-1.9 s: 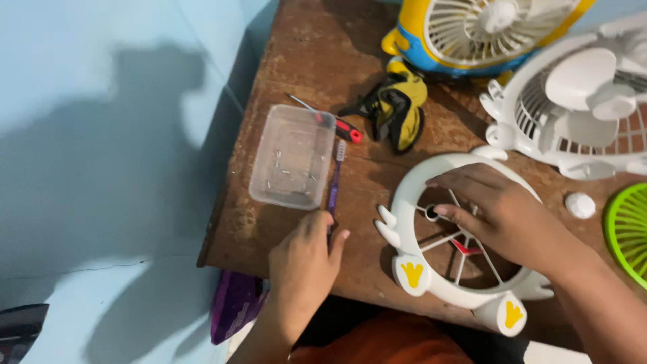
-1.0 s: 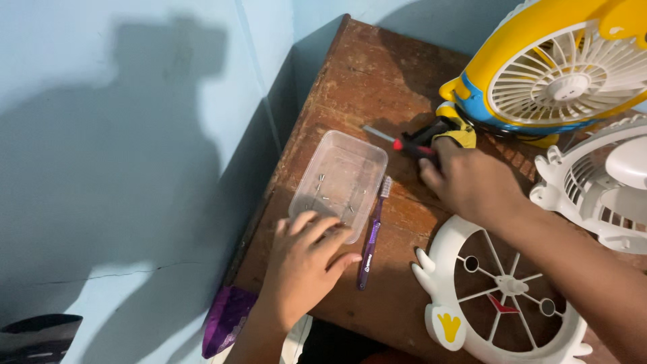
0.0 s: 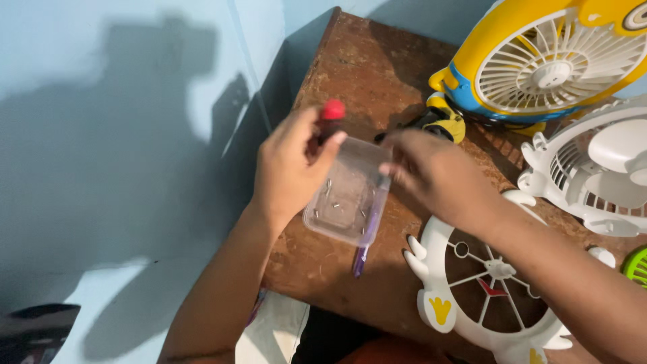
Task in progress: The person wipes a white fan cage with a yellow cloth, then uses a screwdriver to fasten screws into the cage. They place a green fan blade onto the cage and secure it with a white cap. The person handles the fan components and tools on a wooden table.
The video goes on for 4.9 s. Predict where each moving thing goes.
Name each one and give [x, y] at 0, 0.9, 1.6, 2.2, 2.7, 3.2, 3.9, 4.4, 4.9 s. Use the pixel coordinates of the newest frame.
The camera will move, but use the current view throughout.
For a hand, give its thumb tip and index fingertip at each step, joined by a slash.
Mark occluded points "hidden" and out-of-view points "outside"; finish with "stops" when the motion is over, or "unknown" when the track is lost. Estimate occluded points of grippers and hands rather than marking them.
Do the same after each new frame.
red and black screwdriver: [330, 126] [317, 130] [315, 128] [307, 128] [303, 125] stops
left hand: [339, 136]/[325, 106] [323, 126]/[303, 84] [322, 124]/[303, 84] [315, 120]/[292, 80] [299, 115]/[280, 89] [297, 117]/[282, 92] [294, 118]/[279, 93] stops
right hand: [380, 176]/[384, 146] [366, 209]/[363, 216] [355, 209]/[349, 203] [354, 207]/[349, 204] [361, 176]/[363, 170] [359, 176]/[362, 169] [361, 171]/[365, 164] stops

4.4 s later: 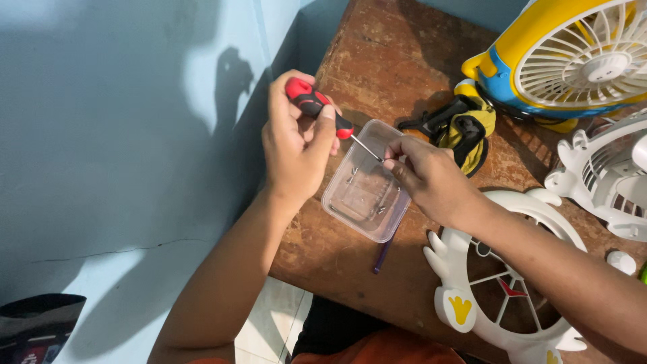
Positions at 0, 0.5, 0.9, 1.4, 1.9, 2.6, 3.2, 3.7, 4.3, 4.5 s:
red and black screwdriver: [330, 117] [328, 116] [326, 116] [327, 118] [349, 122] [497, 158] [544, 208] [545, 224] [565, 242] [578, 246]
white penguin-face fan cage: [512, 271] [512, 271] [512, 271] [512, 271] [512, 271] [512, 271] [514, 269] [518, 270] [525, 273] [525, 272]
small metal screw: [383, 161] [385, 160] [386, 160] [388, 159] [422, 162] [555, 230] [547, 265] [547, 271] hidden hidden
left hand: [327, 110]/[310, 81] [325, 109]/[308, 81] [322, 108]/[305, 78] [320, 113]/[308, 80] [332, 115]/[326, 88] [492, 143]/[487, 117] [548, 210]/[560, 177] [546, 231]/[564, 198] [557, 254]/[595, 220] [563, 258]/[619, 221]
right hand: [386, 166]/[392, 159] [387, 165]/[392, 160] [386, 165]/[391, 161] [391, 164]/[395, 161] [426, 169]/[430, 161] [581, 222]/[572, 205] [546, 236]/[542, 228] [549, 241]/[544, 231] [553, 244]/[550, 231] [554, 244]/[552, 230]

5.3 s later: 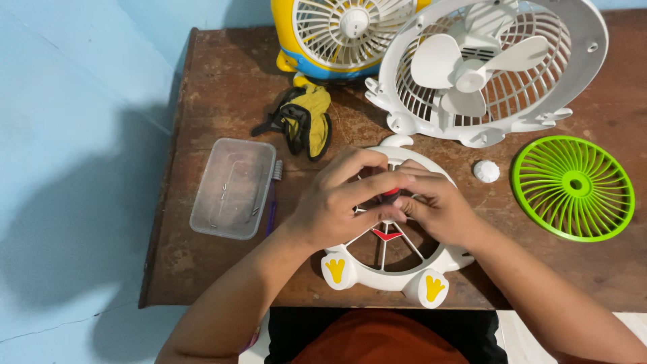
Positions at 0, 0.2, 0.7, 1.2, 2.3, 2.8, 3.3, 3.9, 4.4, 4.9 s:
red and black screwdriver: [391, 194] [390, 195] [387, 198] [387, 192] [238, 137] [215, 135] [243, 150] [246, 152] [229, 148] [212, 129]
clear plastic container: [234, 188] [234, 188] [234, 188] [234, 188] [234, 188] [248, 190] [254, 193] [252, 195] [252, 189] [252, 189]
small metal screw: hidden hidden hidden hidden hidden hidden hidden [258, 205] [258, 200] [295, 155]
left hand: [400, 210]/[407, 178] [398, 205]/[408, 179] [399, 206]/[408, 186] [397, 205]/[408, 176] [241, 116]/[229, 79] [217, 115]/[200, 89] [252, 138]/[240, 110] [252, 137]/[241, 110] [224, 124]/[212, 100] [189, 112]/[186, 97]
right hand: [391, 206]/[384, 191] [387, 209]/[386, 183] [390, 211]/[384, 187] [386, 211]/[381, 186] [345, 218]/[309, 195] [297, 206]/[271, 203] [311, 198]/[279, 185] [299, 188]/[277, 175] [283, 209]/[274, 182] [296, 164]/[296, 157]

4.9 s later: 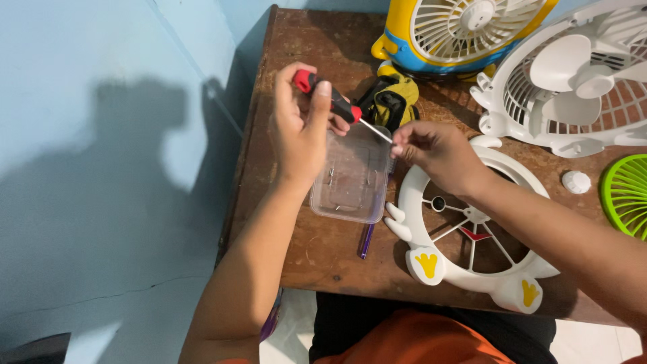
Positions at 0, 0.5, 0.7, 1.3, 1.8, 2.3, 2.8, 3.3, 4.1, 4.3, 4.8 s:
red and black screwdriver: [340, 106] [338, 105] [339, 103] [346, 106] [344, 106] [344, 111] [449, 124] [553, 159] [542, 176] [545, 178] [550, 181]
small metal screw: [393, 144] [397, 137] [398, 135] [399, 132] [412, 120] [414, 132] [504, 201] hidden hidden hidden hidden
left hand: [325, 86]/[317, 70] [317, 84]/[310, 73] [319, 87]/[311, 73] [337, 98]/[318, 78] [323, 90]/[313, 87] [314, 90]/[311, 86] [445, 85]/[430, 75] [578, 171]/[575, 128] [560, 191]/[563, 150] [562, 192]/[568, 150] [568, 198]/[572, 155]
right hand: [394, 153]/[392, 146] [405, 138]/[399, 134] [405, 138]/[399, 132] [406, 136]/[400, 133] [414, 126]/[414, 108] [457, 155]/[448, 150] [499, 177]/[492, 168] [513, 176]/[505, 165] stops

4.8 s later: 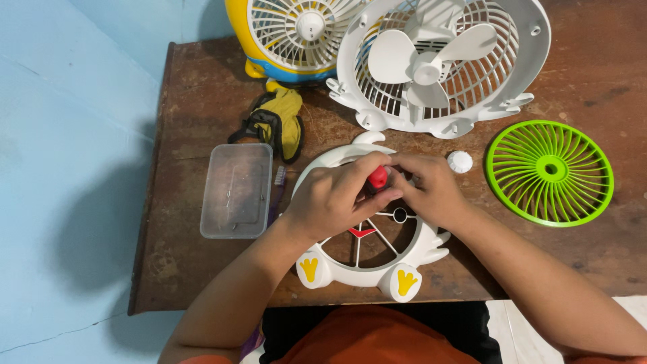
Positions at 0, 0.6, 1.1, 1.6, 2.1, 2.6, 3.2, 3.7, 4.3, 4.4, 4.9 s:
red and black screwdriver: [376, 183] [380, 186] [383, 187] [377, 182] [382, 185] [380, 187] [385, 193] [389, 197] [389, 195] [380, 190] [376, 189]
left hand: [399, 195]/[385, 156] [402, 200]/[391, 159] [403, 200]/[394, 161] [384, 199]/[389, 151] [389, 199]/[400, 166] [386, 198]/[396, 174] [393, 208]/[404, 185] [391, 210]/[404, 190] [393, 209]/[402, 185] [390, 207]/[397, 178] [379, 199]/[390, 177]
right hand: [389, 176]/[384, 162] [392, 176]/[383, 162] [392, 182]/[382, 166] [382, 204]/[372, 190] [384, 204]/[378, 190] [383, 206]/[374, 187] [387, 208]/[377, 182] [386, 210]/[378, 182] [378, 213]/[373, 178] [380, 214]/[375, 188] [382, 210]/[378, 193]

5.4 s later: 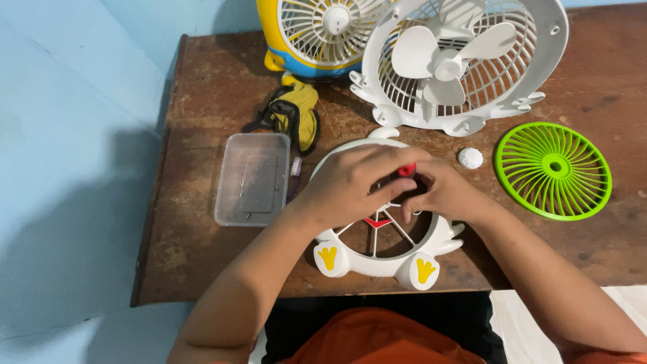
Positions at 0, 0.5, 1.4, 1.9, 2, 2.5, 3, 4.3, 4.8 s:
red and black screwdriver: [401, 174] [300, 150] [299, 181] [300, 177] [292, 190] stops
round green fan grille: [554, 170] [554, 170] [554, 170] [554, 170] [554, 170] [554, 170] [568, 169] [556, 183] [416, 200]
left hand: [412, 186]/[423, 156] [299, 159]/[289, 139] [305, 223]/[308, 195] [314, 214]/[315, 185] [332, 217]/[327, 187] [361, 221]/[355, 188] [515, 228]/[526, 195] [526, 190]/[518, 165] [385, 215]/[375, 194]
right hand: [400, 217]/[392, 173] [391, 183]/[385, 164] [399, 171]/[391, 161] [403, 174]/[395, 163] [403, 174]/[396, 162] [450, 188]/[443, 168] [595, 192]/[599, 171] [615, 222]/[626, 196] [467, 233]/[470, 205]

